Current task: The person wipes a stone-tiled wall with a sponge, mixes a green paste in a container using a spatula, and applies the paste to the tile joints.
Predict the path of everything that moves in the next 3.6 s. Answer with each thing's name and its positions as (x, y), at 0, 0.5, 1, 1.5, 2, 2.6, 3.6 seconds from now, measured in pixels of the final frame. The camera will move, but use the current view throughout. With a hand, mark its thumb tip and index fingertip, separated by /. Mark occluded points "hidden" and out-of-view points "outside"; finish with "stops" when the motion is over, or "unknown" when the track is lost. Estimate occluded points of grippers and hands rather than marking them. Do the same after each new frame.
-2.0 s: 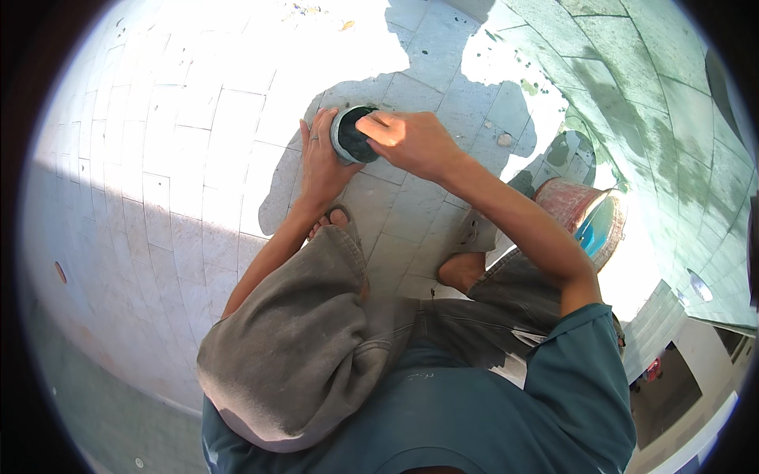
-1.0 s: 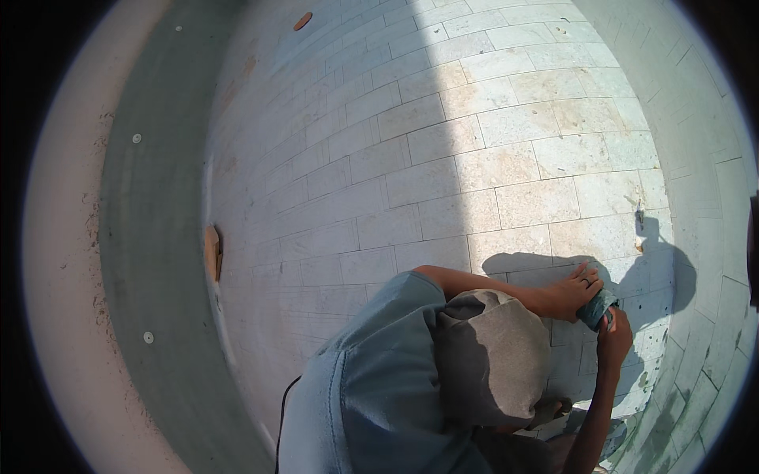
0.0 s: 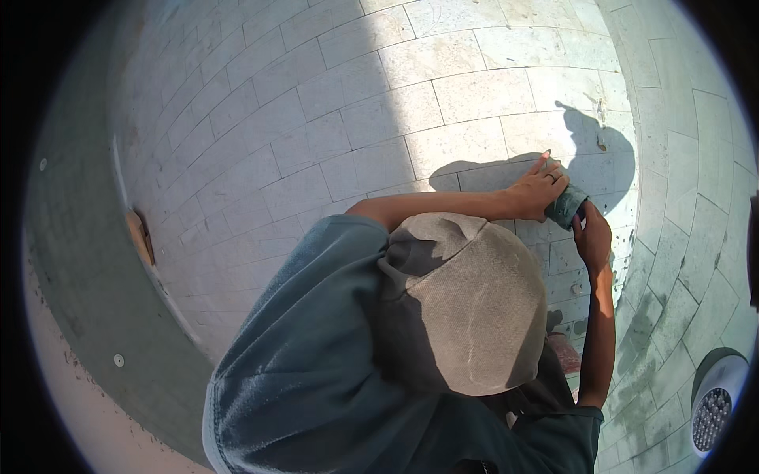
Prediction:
clear plastic cup of green paste: (566, 206) (550, 198) (548, 193) (547, 193) (549, 196) (550, 194) (608, 212)
small paste-coated spatula: hidden (568, 206) (564, 202) (554, 208) (568, 199) (558, 208) (637, 246)
left hand: (545, 216)/(567, 179) (528, 209)/(558, 176) (528, 205)/(556, 172) (527, 206)/(555, 171) (528, 207)/(558, 175) (529, 208)/(556, 174) (589, 238)/(622, 192)
right hand: (575, 215)/(581, 209) (567, 210)/(574, 206) (562, 212)/(568, 207) (554, 214)/(561, 209) (564, 207)/(570, 206) (558, 212)/(562, 211) (642, 262)/(633, 251)

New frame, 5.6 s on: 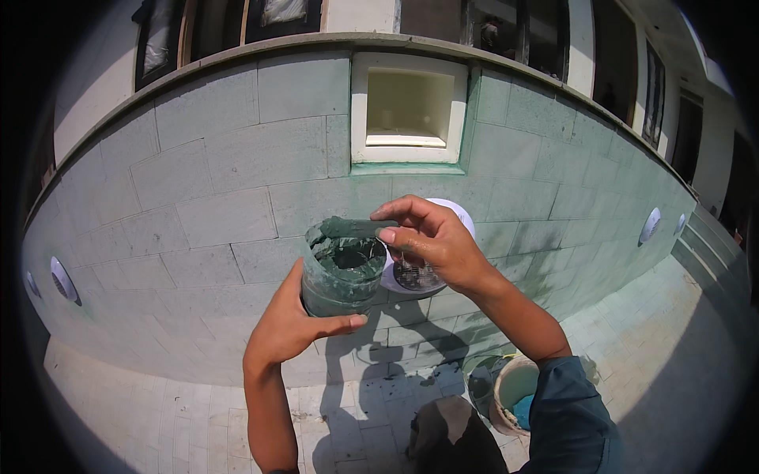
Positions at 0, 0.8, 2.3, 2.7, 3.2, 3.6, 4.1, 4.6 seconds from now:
clear plastic cup of green paste: (343, 270) (249, 301) (245, 293) (234, 296) (218, 300) (208, 304) stops
small paste-coated spatula: (362, 226) (258, 246) (280, 88) (281, 73) (283, 73) (287, 75) (287, 88) (285, 86)
left hand: (363, 320)/(333, 263) (268, 346)/(251, 293) (264, 335)/(247, 287) (254, 340)/(235, 286) (241, 348)/(220, 288) (232, 354)/(209, 289) (228, 357)/(206, 291) (228, 359)/(206, 292)
right hand: (378, 238)/(366, 223) (273, 255)/(272, 241) (300, 99)/(286, 88) (302, 88)/(282, 76) (305, 89)/(285, 78) (308, 91)/(286, 80) (309, 107)/(281, 97) (316, 100)/(282, 91)

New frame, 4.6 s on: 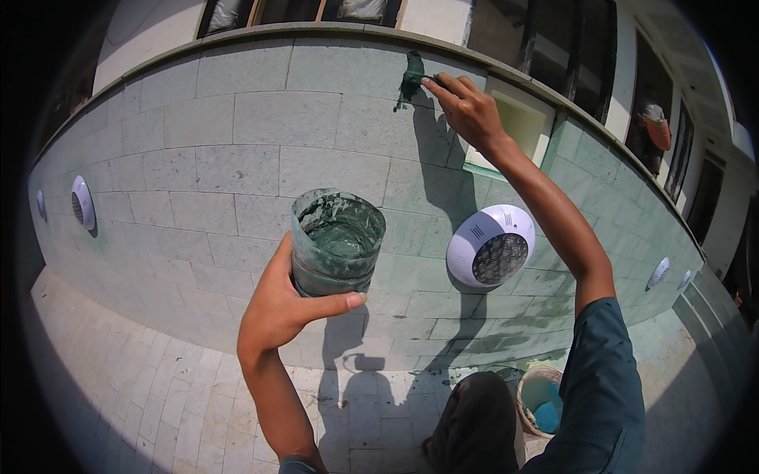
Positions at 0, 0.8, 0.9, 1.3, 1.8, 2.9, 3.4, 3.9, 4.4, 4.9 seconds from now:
clear plastic cup of green paste: (336, 243) (331, 242) (327, 244) (330, 245) (327, 244) hidden (320, 243) (318, 244) (314, 244) (311, 245)
small paste-coated spatula: (426, 79) (419, 109) (417, 106) (423, 93) (420, 109) (427, 62) (428, 68) (419, 91) (427, 82) (411, 109)
right hand: (447, 101)/(425, 83) (438, 127)/(420, 110) (435, 126)/(418, 108) (439, 109)/(422, 93) (443, 119)/(421, 107) (447, 84)/(429, 65) (450, 91)/(430, 75) (440, 109)/(419, 94) (444, 102)/(424, 87) (441, 116)/(416, 105)

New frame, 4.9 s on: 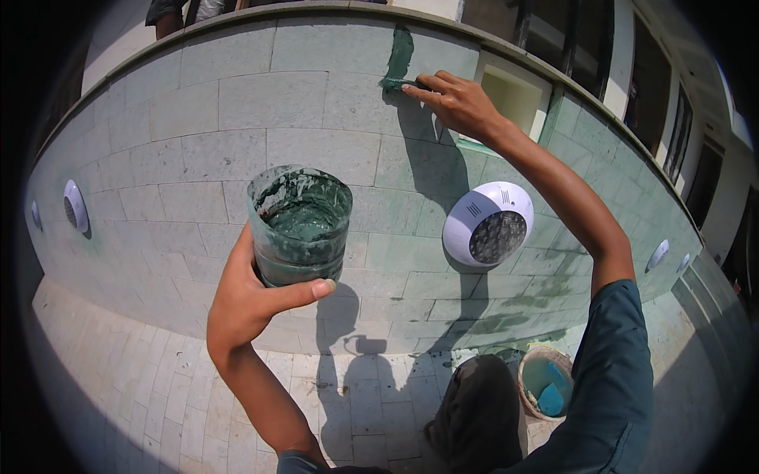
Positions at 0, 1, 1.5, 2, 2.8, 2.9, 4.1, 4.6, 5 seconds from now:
clear plastic cup of green paste: (299, 226) (301, 231) (339, 237) (391, 273) (399, 299) (392, 288) (343, 269) stops
small paste-coated spatula: (404, 84) (420, 122) (486, 214) (443, 269) (434, 299) (435, 290) (464, 89) (472, 89) (483, 91)
left hand: (330, 287)/(291, 211) (333, 292)/(297, 216) (358, 296)/(327, 224) (390, 330)/(383, 246) (383, 343)/(399, 268) (381, 336)/(385, 261) (343, 335)/(330, 238) stops
right hand: (436, 90)/(409, 80) (445, 131)/(426, 116) (501, 233)/(489, 203) (473, 280)/(455, 260) (444, 302)/(427, 300) (451, 281)/(430, 281) (485, 110)/(472, 91) (489, 108)/(477, 91) (494, 112)/(488, 92)

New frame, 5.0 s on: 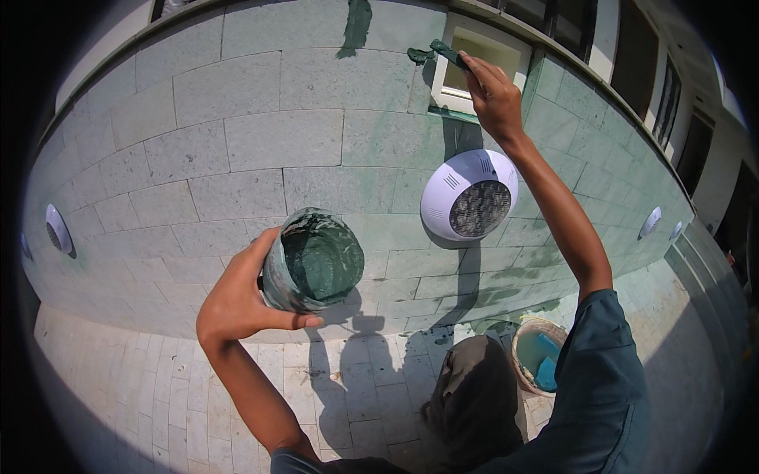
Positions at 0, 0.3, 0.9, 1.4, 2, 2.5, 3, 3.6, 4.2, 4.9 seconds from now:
clear plastic cup of green paste: (313, 261) (312, 260) (308, 263) (298, 268) (286, 282) (273, 290) (277, 300) (285, 296) (284, 297) (292, 289)
small paste-coated spatula: (452, 56) (444, 63) (446, 68) (455, 67) (380, 67) (419, 78) (409, 59) (430, 78) (406, 56) (404, 54)
left hand: (320, 332)/(298, 231) (320, 332)/(297, 230) (316, 337)/(293, 233) (307, 342)/(282, 237) (290, 358)/(271, 247) (278, 367)/(257, 255) (279, 373)/(264, 258) (287, 373)/(271, 256) (286, 375)/(269, 261) (292, 363)/(278, 253)
right hand: (466, 77)/(457, 56) (465, 86)/(447, 68) (460, 91)/(446, 72) (463, 85)/(461, 64) (370, 76)/(378, 61) (409, 85)/(417, 69) (414, 78)/(421, 57) (427, 84)/(432, 73) (413, 75)/(410, 55) (431, 66)/(401, 52)

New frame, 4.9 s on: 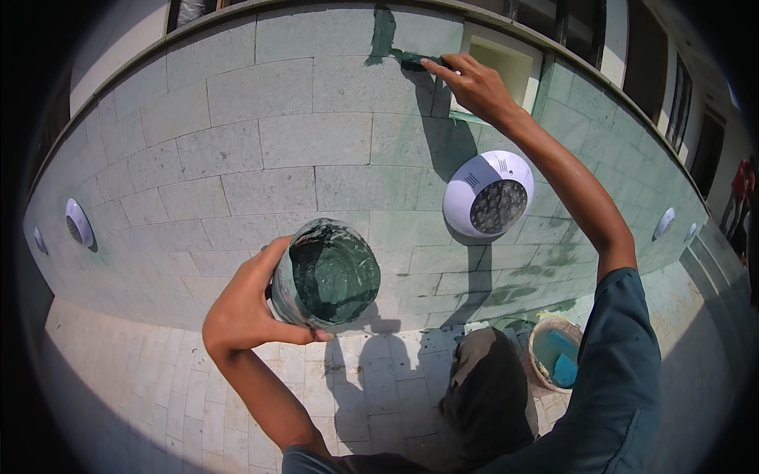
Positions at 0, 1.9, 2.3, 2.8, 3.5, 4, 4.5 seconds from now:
small paste-coated spatula: (423, 62) (430, 84) (443, 98) (438, 116) (436, 119) (431, 128) (436, 125)
right hand: (449, 73)/(420, 60) (434, 93)/(434, 78) (450, 121)/(446, 97) (446, 138)/(439, 116) (446, 142)/(440, 122) (445, 148)/(433, 130) (448, 142)/(438, 122)

